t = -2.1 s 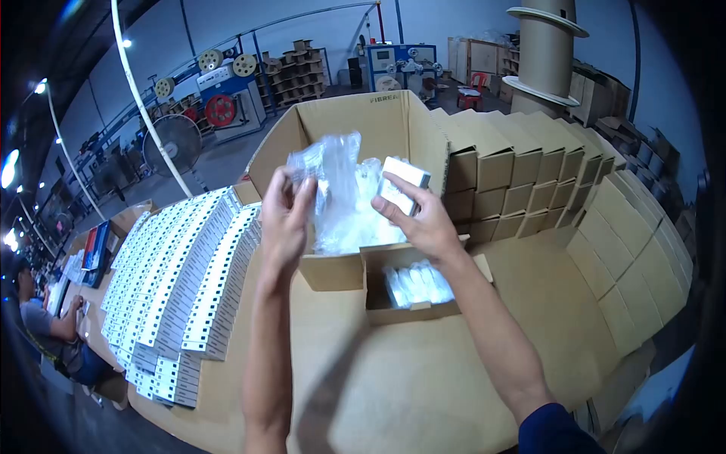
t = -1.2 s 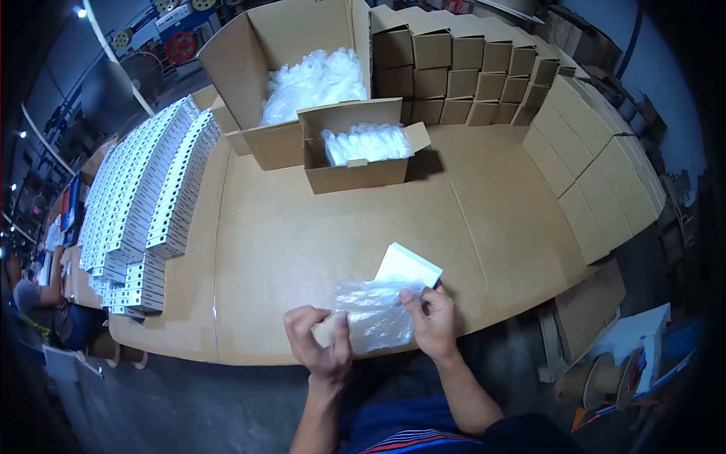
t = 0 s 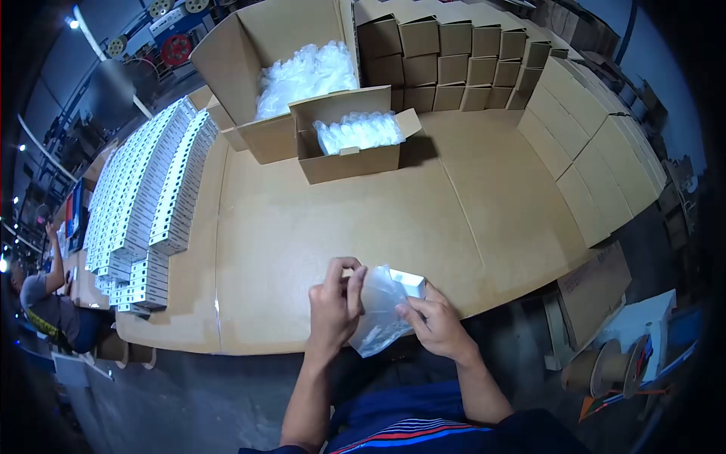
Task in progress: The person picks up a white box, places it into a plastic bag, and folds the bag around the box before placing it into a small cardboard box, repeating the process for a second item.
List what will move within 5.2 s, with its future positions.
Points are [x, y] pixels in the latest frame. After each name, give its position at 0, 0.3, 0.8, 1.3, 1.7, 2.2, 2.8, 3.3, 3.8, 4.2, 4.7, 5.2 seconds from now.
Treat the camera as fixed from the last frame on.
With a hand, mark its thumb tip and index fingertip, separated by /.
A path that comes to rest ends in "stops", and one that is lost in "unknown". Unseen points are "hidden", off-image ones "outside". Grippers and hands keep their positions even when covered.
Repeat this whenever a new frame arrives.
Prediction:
small white box: [403, 288] [419, 274] [442, 256] [390, 261] [372, 274] [377, 274] [366, 266] [370, 279] [371, 276] [373, 288] [369, 287] [378, 293]
clear plastic bag: [378, 310] [380, 286] [378, 301] [387, 313] [389, 315] [385, 309] [373, 295] [370, 276] [371, 276] [373, 289] [369, 285] [375, 292]
left hand: [362, 268]/[358, 270] [347, 281]/[330, 253] [389, 310]/[368, 286] [397, 317]/[380, 293] [399, 315]/[380, 284] [390, 309]/[377, 281] [336, 283]/[353, 267] [333, 282]/[341, 255] [343, 283]/[342, 249] [351, 281]/[365, 279] [340, 274]/[357, 278] [349, 282]/[352, 263]
right hand: [396, 311]/[401, 308] [408, 297]/[413, 299] [441, 278]/[438, 261] [421, 269]/[409, 267] [398, 270]/[377, 249] [393, 248]/[398, 242] [399, 273]/[399, 267] [401, 278]/[399, 271] [391, 281]/[394, 252] [395, 290]/[389, 282] [386, 298]/[379, 284] [398, 300]/[390, 282]

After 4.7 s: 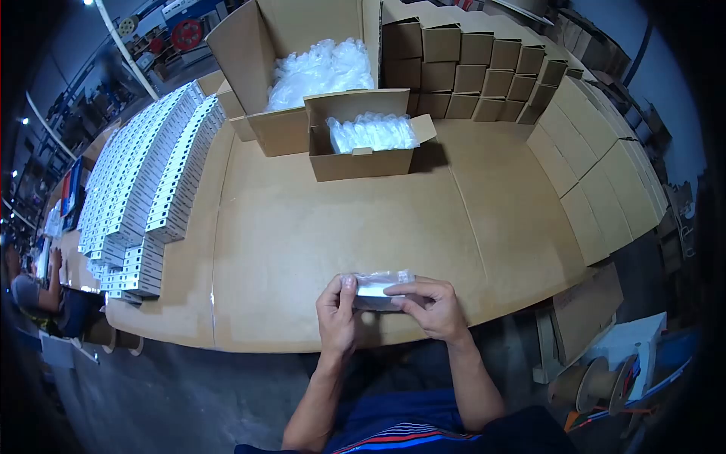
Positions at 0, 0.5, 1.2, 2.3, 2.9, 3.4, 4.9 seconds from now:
small white box: [379, 293] [389, 299] [359, 277] [327, 130] [329, 140] stops
clear plastic bag: [379, 291] [385, 298] [359, 280] [326, 133] [329, 140] stops
small white box: hidden hidden hidden [164, 231] [164, 231] [164, 231] [322, 67]
left hand: [348, 277]/[364, 282] [359, 286]/[361, 266] [355, 278]/[355, 267] [312, 178]/[303, 148] [311, 182]/[302, 146] [171, 246]/[152, 230] [275, 78]/[268, 75]
right hand: [393, 305]/[388, 290] [405, 307]/[397, 288] [388, 281]/[380, 267] [326, 140]/[330, 130] [324, 163]/[334, 144] [214, 228]/[189, 203] [319, 83]/[309, 79]

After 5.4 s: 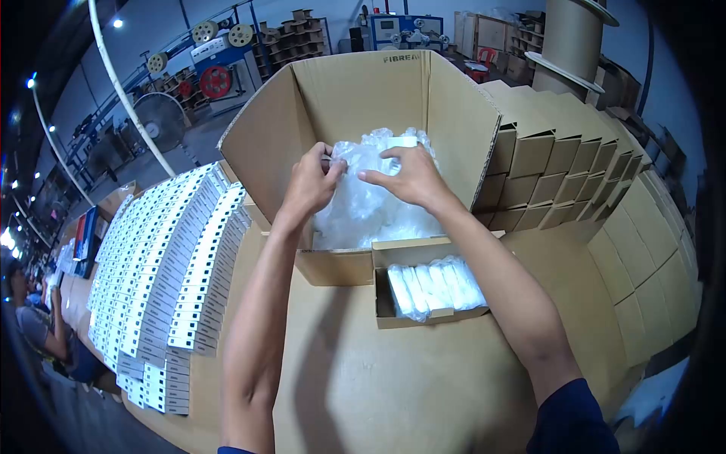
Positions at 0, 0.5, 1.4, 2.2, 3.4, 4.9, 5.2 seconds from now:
small white box: [402, 150] [401, 156] [471, 376] [480, 446] [503, 434] [457, 445] [443, 439]
clear plastic bag: [355, 176] [346, 153] [437, 436] outside outside outside outside
left hand: [343, 161]/[334, 161] [310, 135]/[310, 138] [418, 433]/[394, 415] outside outside outside/[440, 447] outside/[429, 443]
right hand: [364, 175]/[381, 159] [382, 185]/[394, 178] [468, 409]/[459, 404] outside outside/[496, 450] outside [487, 448]/[487, 429]

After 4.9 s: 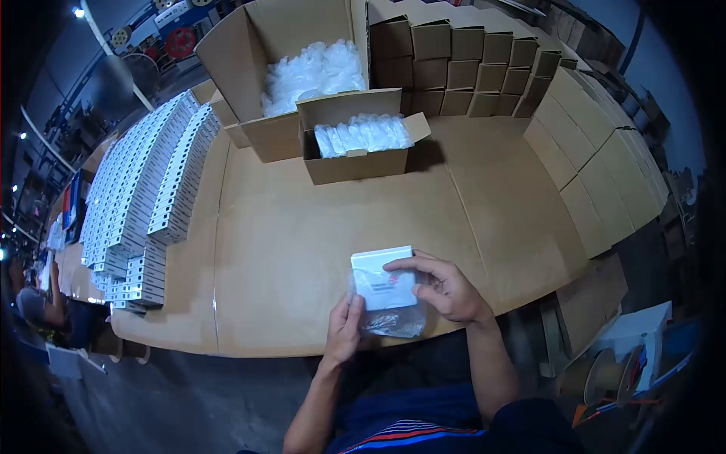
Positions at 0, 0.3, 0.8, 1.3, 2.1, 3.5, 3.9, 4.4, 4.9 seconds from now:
small white box: [383, 278] [372, 275] [383, 291] [388, 294] [381, 300] [310, 124] [308, 131] [307, 143] [310, 141]
clear plastic bag: [388, 306] [380, 298] [383, 286] [389, 290] [381, 295] [308, 128] [308, 131] [307, 143] [310, 141]
left hand: [356, 297]/[370, 285] [346, 294]/[359, 281] [346, 299]/[356, 275] [366, 291]/[374, 283] [343, 285]/[353, 292] [303, 176]/[299, 147] [293, 179]/[296, 153] [291, 185]/[294, 153] [188, 249]/[175, 231]
right hand: [419, 292]/[389, 268] [411, 275]/[408, 256] [417, 279]/[416, 271] [417, 277]/[420, 267] [397, 306]/[393, 286] [314, 119]/[319, 112] [300, 142]/[309, 136] [302, 173]/[307, 150] [245, 184]/[228, 144]

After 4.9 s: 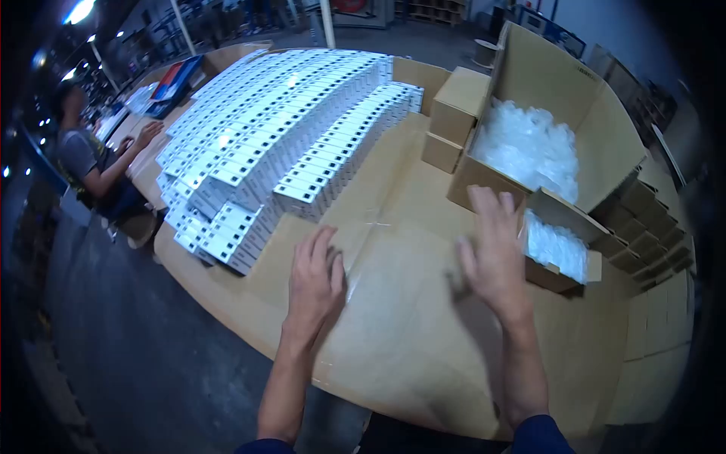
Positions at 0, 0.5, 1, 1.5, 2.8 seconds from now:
small white box: [295, 203] [290, 204] [313, 228] [513, 244] [575, 133]
left hand: [338, 260]/[333, 230] [297, 231]/[291, 202] [299, 255]/[299, 240] [490, 264]/[498, 242] [540, 102]/[534, 105]
right hand: [462, 242]/[477, 189] [335, 218]/[321, 191] [341, 238]/[337, 195] [523, 264]/[511, 257] [565, 132]/[564, 143]

